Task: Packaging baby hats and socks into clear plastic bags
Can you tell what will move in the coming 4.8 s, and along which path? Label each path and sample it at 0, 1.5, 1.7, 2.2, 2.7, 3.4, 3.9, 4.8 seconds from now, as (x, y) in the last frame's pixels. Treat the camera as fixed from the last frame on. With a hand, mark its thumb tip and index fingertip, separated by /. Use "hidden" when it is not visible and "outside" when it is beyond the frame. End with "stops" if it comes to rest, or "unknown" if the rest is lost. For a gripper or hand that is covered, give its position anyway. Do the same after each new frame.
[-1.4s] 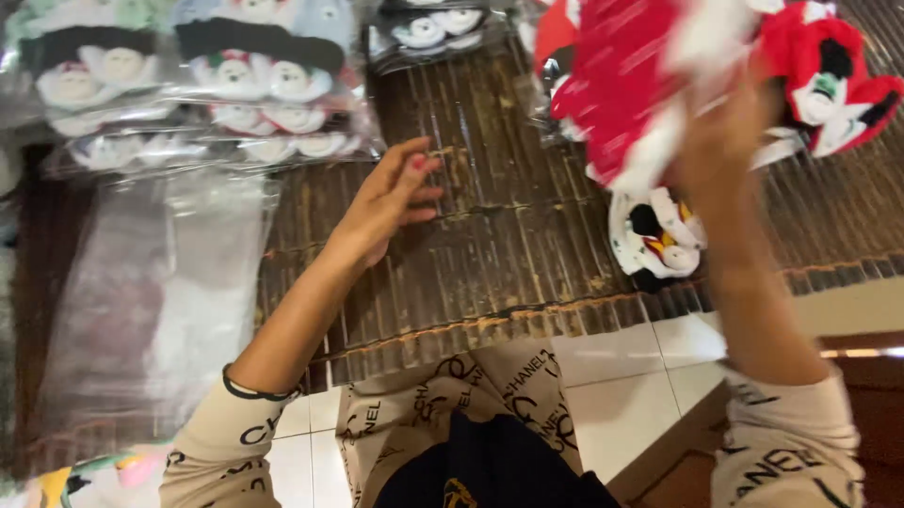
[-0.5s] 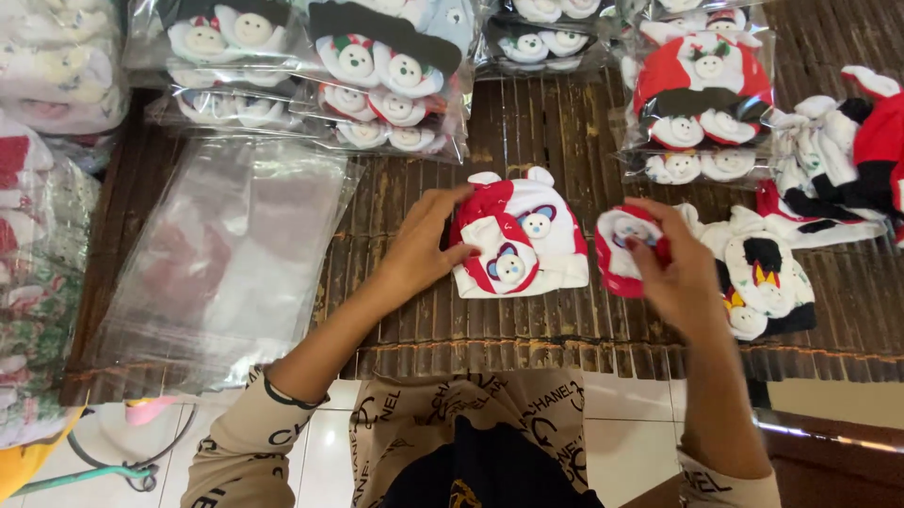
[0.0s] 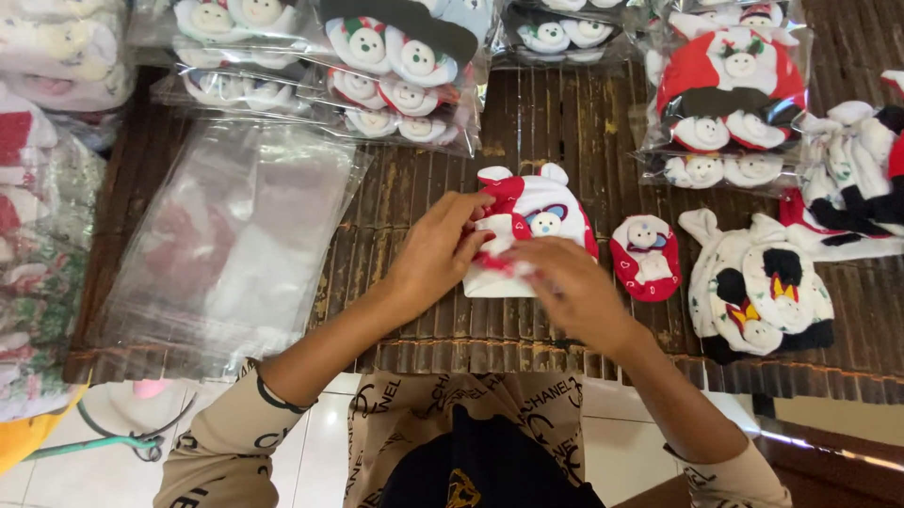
red and white baby hat with ears: (537, 223) (476, 214) (473, 220) (473, 223) (470, 218) (468, 221) (472, 221) (484, 222)
red and white baby sock: (501, 247) (453, 285) (451, 281) (448, 290) (447, 286) (454, 296) stops
red and white baby sock: (644, 257) (644, 257) (644, 257) (644, 257) (644, 257) (640, 248) (594, 289) (597, 257)
left hand: (487, 239)/(496, 210) (431, 275)/(433, 268) (422, 285)/(424, 280) (433, 283)/(442, 263) (427, 283)/(435, 261) (425, 287)/(433, 266) (443, 283)/(442, 255) (462, 248)/(464, 241)
right hand: (531, 279)/(518, 256) (467, 288)/(454, 264) (480, 280)/(468, 263) (472, 297)/(454, 278) (463, 290)/(454, 279) (674, 286)/(651, 269) (672, 263)/(641, 227) (629, 257)/(610, 233)

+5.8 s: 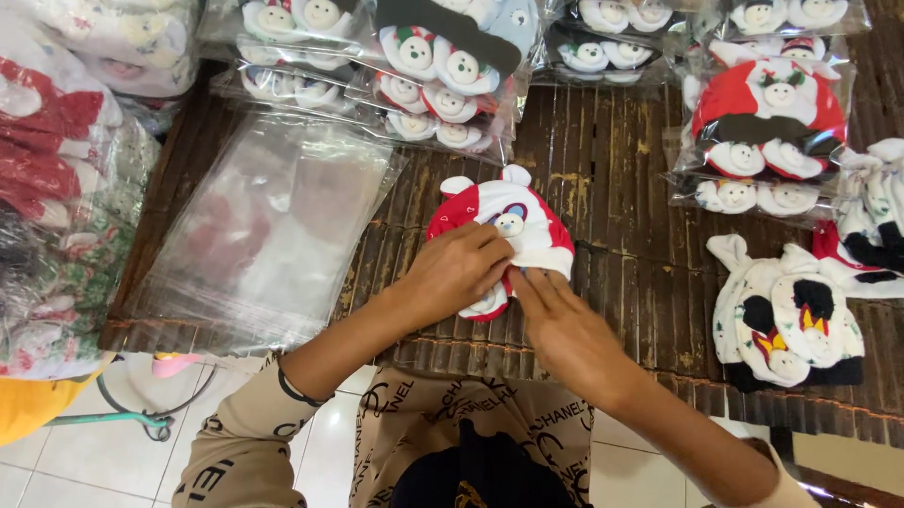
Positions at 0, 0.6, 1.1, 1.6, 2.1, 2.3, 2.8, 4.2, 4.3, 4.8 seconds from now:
red and white baby hat with ears: (506, 226) (501, 223) (501, 230) (501, 231) (499, 229) (504, 229) (515, 242) (514, 239) (514, 239) (529, 238)
red and white baby sock: (525, 278) (532, 278) (538, 293) (538, 293) (538, 293) (538, 293) (538, 293) (538, 293) (538, 293) hidden
clear plastic bag: hidden hidden hidden hidden hidden hidden hidden (436, 236) (431, 236) (357, 194)
left hand: (504, 265)/(503, 257) (471, 275)/(477, 262) (447, 298)/(454, 278) (443, 296)/(455, 280) (454, 294)/(452, 253) (461, 287)/(473, 253) (435, 281)/(445, 249) (438, 313)/(440, 310) (429, 305)/(434, 306) (323, 266)/(335, 248)
right hand: (552, 323)/(519, 273) (536, 296)/(531, 288) (504, 316)/(498, 301) (471, 321)/(470, 318) (574, 256)/(578, 220) (554, 265)/(545, 229) (564, 293)/(566, 254) (536, 267)/(530, 217) (530, 294)/(530, 239) (523, 284)/(488, 244)

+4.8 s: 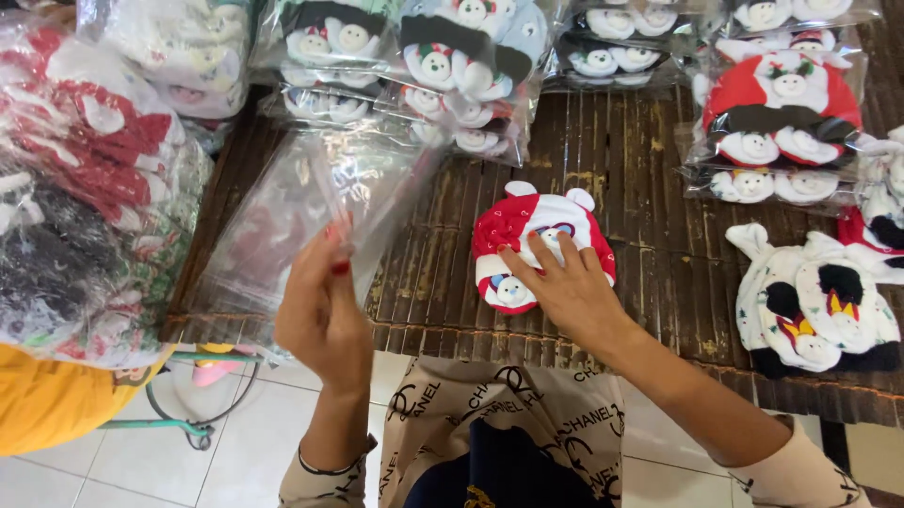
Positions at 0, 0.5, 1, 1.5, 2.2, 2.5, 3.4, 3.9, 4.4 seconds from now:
red and white baby hat with ears: (544, 240) (742, 270) (776, 271) (572, 276) (536, 331) (563, 324) (600, 260) (586, 257) (580, 269)
red and white baby sock: (508, 292) (863, 271) outside (562, 359) (557, 414) (579, 404) (564, 320) (555, 322) (551, 332)
red and white baby sock: hidden hidden hidden (607, 354) hidden hidden hidden (600, 318) (604, 329)
clear plastic bag: (374, 190) (545, 194) (566, 199) (575, 184) (594, 196) (581, 201) (594, 199) (584, 199) (583, 215)
left hand: (345, 255)/(355, 238) (545, 281)/(571, 245) (540, 265)/(567, 250) (552, 244)/(562, 236) (568, 228)/(579, 217) (549, 234)/(573, 227) (531, 256)/(572, 227) (513, 273)/(549, 249) (515, 311)/(545, 269)
right hand: (540, 285)/(504, 246) (794, 285)/(800, 262) (811, 293)/(827, 271) (586, 317)/(548, 295) (542, 357)/(516, 353) (559, 355)/(538, 340) (600, 299)/(564, 267) (595, 318)/(595, 279) (584, 343)/(617, 256)

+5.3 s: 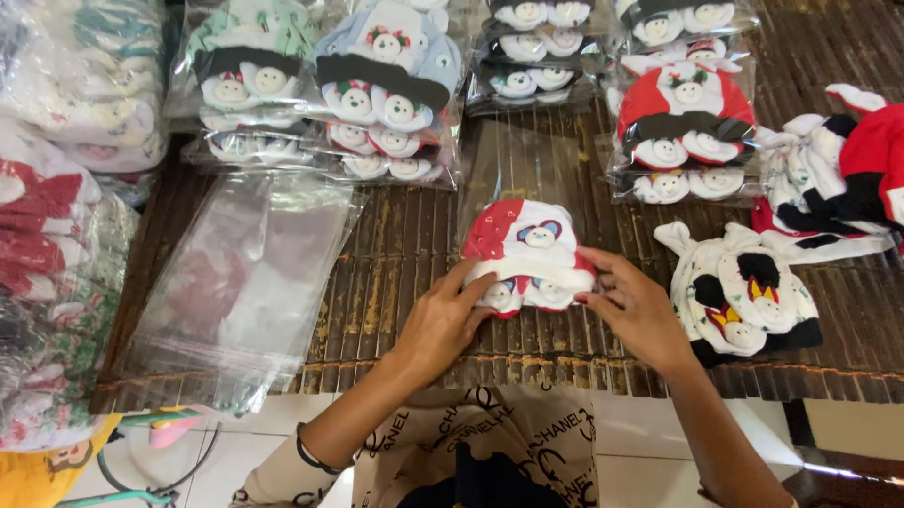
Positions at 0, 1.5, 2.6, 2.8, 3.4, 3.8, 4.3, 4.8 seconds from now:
red and white baby hat with ears: (527, 243) (547, 273) (544, 261) (543, 264) (527, 257) (531, 262) (495, 235) (490, 232)
red and white baby sock: (500, 295) (533, 340) hidden hidden (514, 311) (515, 328) (486, 292) (491, 287)
red and white baby sock: (552, 292) (581, 326) hidden hidden hidden hidden hidden (527, 267)
clear plastic bag: (528, 219) (538, 259) (534, 254) (532, 253) (522, 264) (530, 283) (510, 278) (511, 281)
left hand: (486, 312)/(494, 275) (527, 320)/(534, 283) (535, 340)/(550, 295) (542, 347)/(563, 301) (524, 367)/(544, 323) (521, 383)/(553, 333) (513, 382)/(545, 335) (440, 323)/(418, 265)
right hand: (591, 302)/(587, 253) (570, 386)/(573, 375) (536, 342)/(534, 294) (536, 351)/(540, 314) (514, 348)/(516, 291) (530, 369)/(524, 310) (503, 302)/(499, 270) (660, 366)/(637, 365)

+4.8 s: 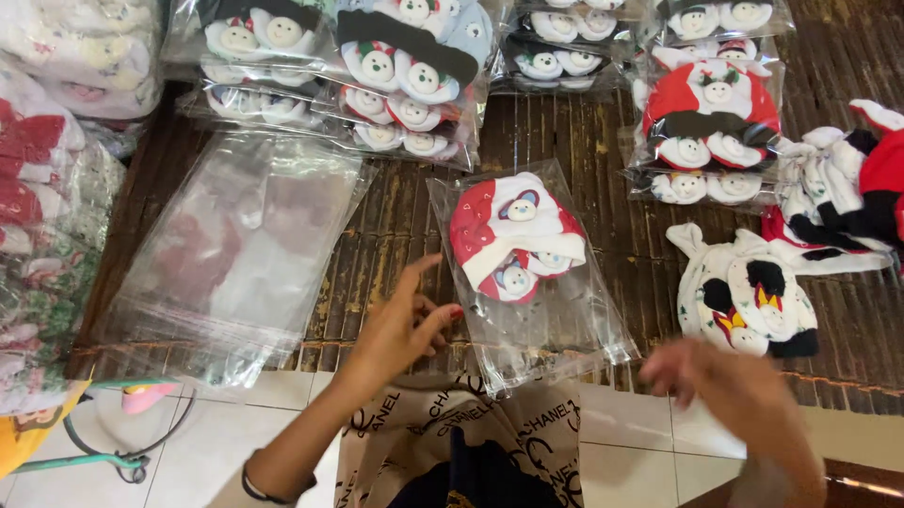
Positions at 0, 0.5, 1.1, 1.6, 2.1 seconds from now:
red and white baby hat with ears: (514, 223) (525, 231) (544, 217) (522, 230) (523, 228)
red and white baby sock: (510, 279) (514, 287) (522, 250) (501, 281) (505, 281)
red and white baby sock: (549, 262) (558, 275) (575, 240) (546, 275) (548, 276)
clear plastic bag: (531, 275) (526, 273) (543, 246) (521, 245) (519, 247)
left hand: (456, 312)/(435, 250) (454, 306)/(437, 242) (455, 260)/(428, 182) (434, 304)/(444, 251) (433, 276)/(403, 219)
right hand: (669, 371)/(647, 368) (609, 287)/(609, 294) (631, 258)/(621, 262) (596, 313)/(587, 308) (591, 275)/(590, 267)

